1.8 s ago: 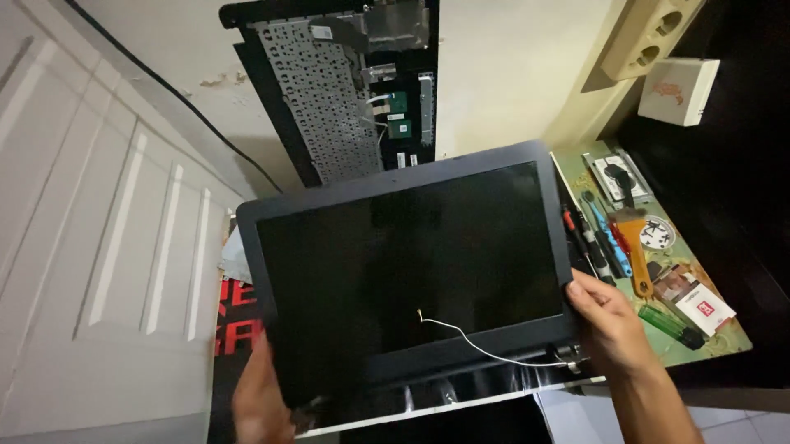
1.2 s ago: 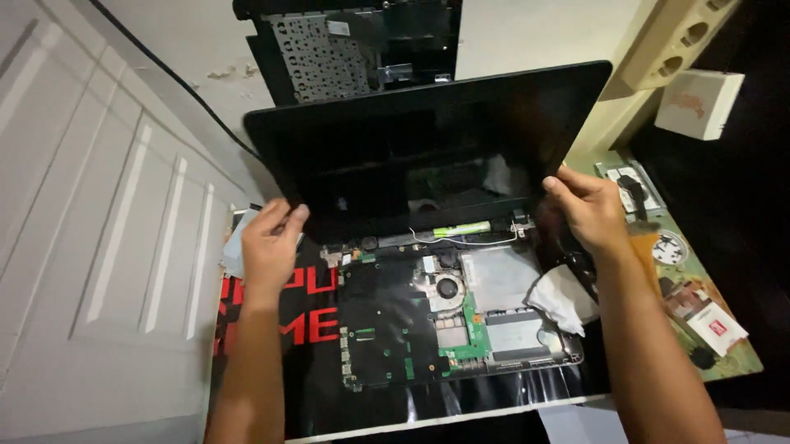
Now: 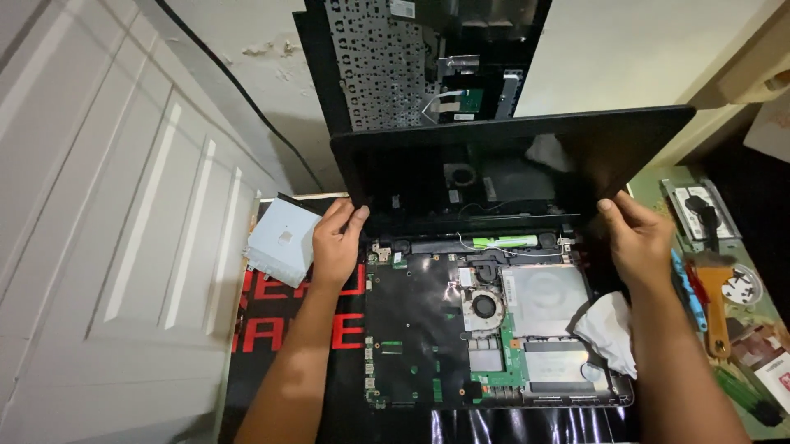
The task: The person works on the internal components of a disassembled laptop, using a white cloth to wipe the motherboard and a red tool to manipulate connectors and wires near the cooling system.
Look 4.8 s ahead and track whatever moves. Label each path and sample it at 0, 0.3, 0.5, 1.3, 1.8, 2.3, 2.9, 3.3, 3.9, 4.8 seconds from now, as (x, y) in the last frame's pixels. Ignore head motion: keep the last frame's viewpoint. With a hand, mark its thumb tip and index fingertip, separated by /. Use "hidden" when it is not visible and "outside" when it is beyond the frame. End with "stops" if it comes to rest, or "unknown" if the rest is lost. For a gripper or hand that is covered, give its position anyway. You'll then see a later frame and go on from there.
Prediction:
black laptop screen assembly: (496, 176) (495, 174) (487, 173) (484, 171) (484, 175) (486, 179) (454, 142) (467, 162) (471, 175) (475, 177)
thin white antenna wire: (506, 253) (509, 252) (513, 254) (525, 253) (525, 239) (532, 226) (557, 255) (518, 250) (538, 267) (536, 266)
left hand: (364, 209)/(349, 228) (364, 209)/(356, 224) (363, 214)/(365, 209) (364, 214)/(363, 200) (356, 204)/(367, 192) (352, 210)/(360, 201) (329, 211)/(331, 197) (339, 213)/(342, 199) (344, 215)/(347, 202) (348, 215)/(349, 204)
right hand: (603, 203)/(614, 201) (603, 204)/(618, 219) (603, 206)/(612, 194) (559, 262)/(558, 246) (567, 255)/(565, 247) (565, 250)/(564, 243) (563, 248)/(558, 239) (558, 258)/(554, 254) (573, 267)/(565, 253) (569, 268)/(562, 258)

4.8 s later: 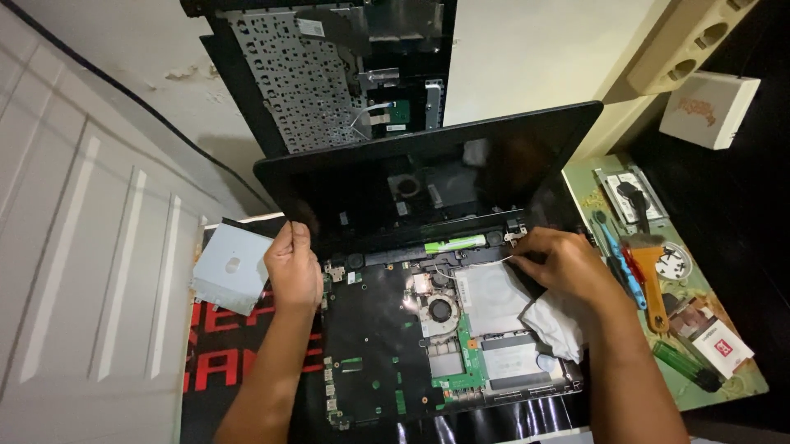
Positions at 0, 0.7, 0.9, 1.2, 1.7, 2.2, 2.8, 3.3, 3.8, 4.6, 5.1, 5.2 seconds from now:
right hand: (513, 263)/(506, 254) (539, 207)/(534, 198) (543, 207)/(538, 196) (545, 209)/(543, 197) (542, 207)/(540, 195) (544, 208)/(540, 196) (517, 246)/(552, 178) (519, 252)/(555, 181) (531, 235)/(555, 180) (539, 221)/(541, 193) (533, 213)/(531, 184) (531, 212)/(529, 183)

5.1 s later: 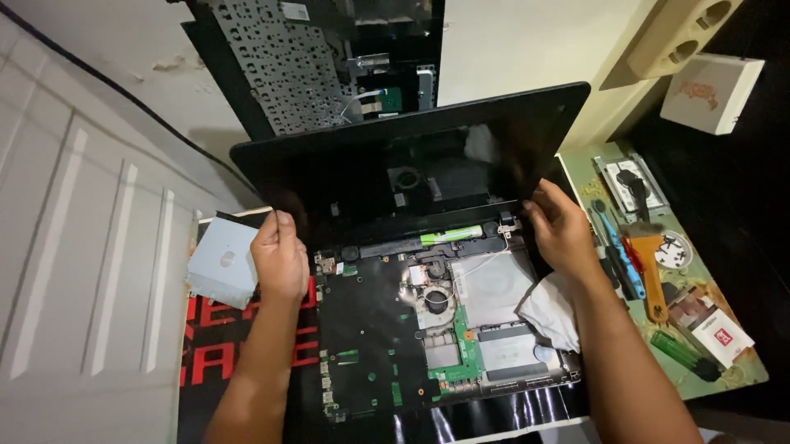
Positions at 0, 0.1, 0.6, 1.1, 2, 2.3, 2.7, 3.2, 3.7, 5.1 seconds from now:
thin white antenna wire: (470, 270) (470, 270) (470, 270) (470, 270) (470, 270) (470, 270) (470, 269) (473, 260) (467, 222) (470, 255)
right hand: (527, 204)/(526, 174) (526, 203)/(524, 173) (531, 205)/(537, 178) (531, 207)/(530, 182) (534, 226)/(539, 194) (525, 245)/(538, 240) (505, 266)/(505, 254) (503, 262)/(511, 252) (506, 256)/(504, 243) (508, 257)/(504, 250)

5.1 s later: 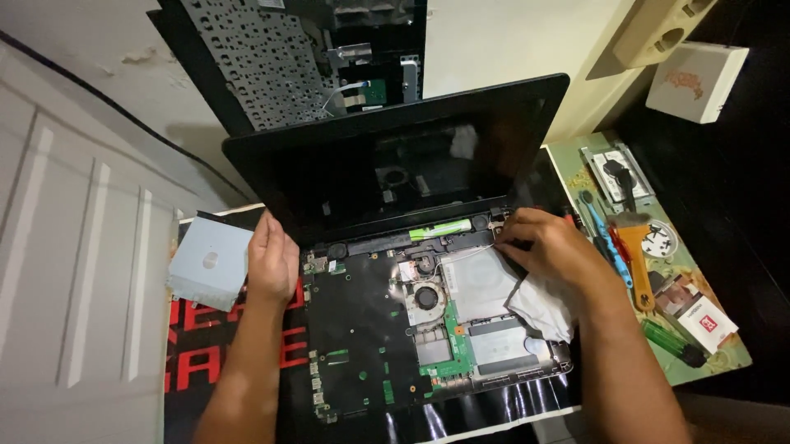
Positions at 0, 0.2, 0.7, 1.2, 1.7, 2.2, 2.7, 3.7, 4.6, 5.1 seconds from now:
thin white antenna wire: (462, 250) (462, 252) (453, 253) (479, 204) (531, 191) (496, 227) (452, 245) (450, 249) (441, 253) (438, 255)
left hand: (270, 223)/(275, 195) (273, 227)/(276, 201) (277, 230)/(281, 209) stops
right hand: (500, 251)/(496, 244) (500, 252)/(498, 245) (494, 255)/(495, 246) (496, 252)/(493, 237) (501, 245)/(504, 234) (495, 251)/(492, 241) (491, 257)/(486, 248) (489, 260)/(483, 253) (477, 264)/(473, 257) (471, 267)/(467, 259)

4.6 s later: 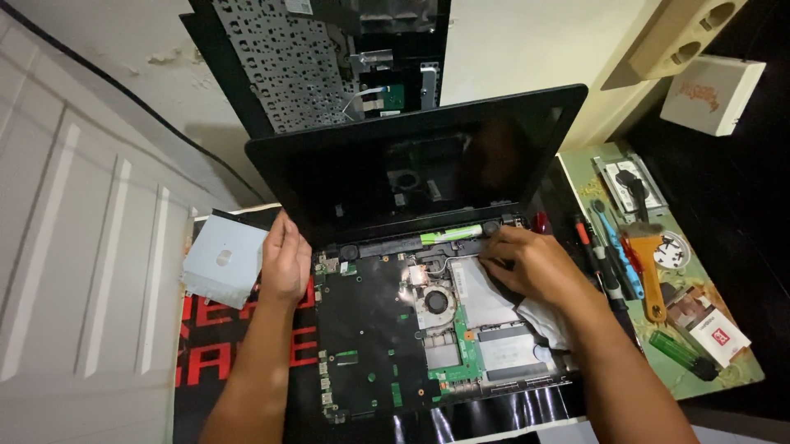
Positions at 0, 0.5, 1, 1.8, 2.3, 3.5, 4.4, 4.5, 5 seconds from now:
thin white antenna wire: (451, 257) (447, 259) (452, 259) (449, 259) (449, 258) (446, 261) (439, 265) (439, 267) (432, 278)
right hand: (487, 269)/(483, 261) (481, 271)/(477, 263) (481, 268)/(477, 263) (479, 270)/(473, 265) (477, 270)/(473, 265) (469, 273)/(461, 267) (463, 279)/(457, 272) (462, 283)/(456, 275) (448, 286)/(450, 281)

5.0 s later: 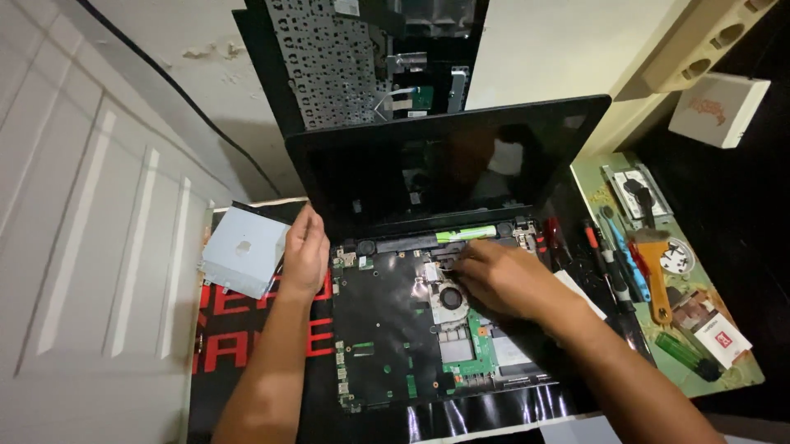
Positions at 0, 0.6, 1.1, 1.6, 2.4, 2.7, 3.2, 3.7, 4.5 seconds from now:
thin white antenna wire: (448, 271) (472, 242) (468, 241) (458, 253) (461, 247) (454, 250) (454, 263) (449, 267) (458, 273)
right hand: (464, 279)/(465, 275) (480, 260)/(478, 248) (479, 254)/(479, 246) (473, 261)/(470, 253) (472, 258)/(470, 255) (466, 264)/(463, 258) (465, 275)/(465, 268) (460, 282)/(446, 269) (464, 272)/(465, 264)

